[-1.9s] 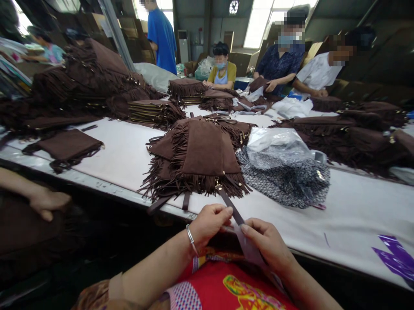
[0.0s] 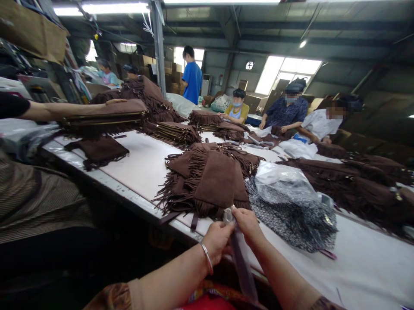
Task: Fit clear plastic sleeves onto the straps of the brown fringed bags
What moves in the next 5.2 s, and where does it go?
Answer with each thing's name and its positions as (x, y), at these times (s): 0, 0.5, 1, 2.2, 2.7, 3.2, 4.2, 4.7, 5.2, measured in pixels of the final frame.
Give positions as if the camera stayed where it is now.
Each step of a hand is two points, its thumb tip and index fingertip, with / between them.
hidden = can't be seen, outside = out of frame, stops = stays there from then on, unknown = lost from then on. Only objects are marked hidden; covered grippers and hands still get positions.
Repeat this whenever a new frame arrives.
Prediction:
clear plastic sleeve: (241, 257) (224, 260) (228, 231) (227, 224) (227, 224) (220, 229) (221, 231) (221, 236) (222, 232)
left hand: (237, 219)/(235, 225) (234, 231)/(233, 233) (227, 238)/(224, 240) (233, 228)/(225, 240) (232, 228)/(225, 240) (222, 232)/(221, 244) (217, 239)/(215, 244) (217, 244)/(216, 248) (217, 241)/(216, 248)
right hand: (232, 206)/(232, 219) (230, 210)/(231, 219) (229, 213)/(232, 224) (335, 218)/(332, 223) (334, 228)/(329, 232) (298, 260)/(298, 264) (227, 238)/(223, 241) (222, 238)/(219, 222) (221, 234)/(223, 220)

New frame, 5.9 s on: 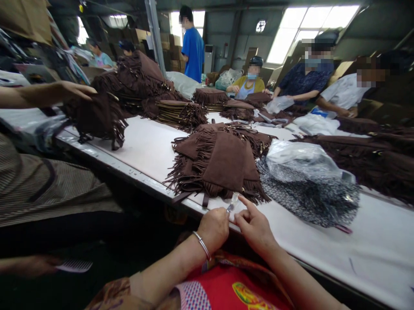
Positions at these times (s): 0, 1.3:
clear plastic sleeve: (230, 208) (227, 228)
left hand: (228, 214)/(228, 222) (239, 218)/(235, 224)
right hand: (237, 215)/(238, 198) (238, 206)/(235, 212)

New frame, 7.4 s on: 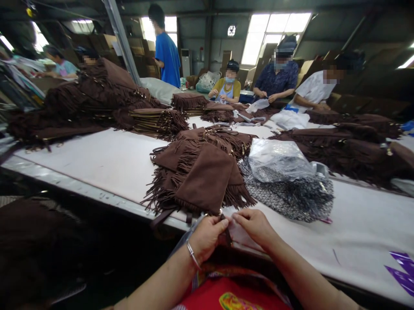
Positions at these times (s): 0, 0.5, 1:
clear plastic sleeve: (186, 239) (189, 221) (188, 222)
clear plastic sleeve: (238, 228) (242, 245) (243, 248)
left hand: (232, 221)/(232, 223) (227, 211)/(226, 210) (225, 214)/(225, 213)
right hand: (234, 216)/(233, 222) (244, 243)/(247, 253) (243, 242)/(246, 252)

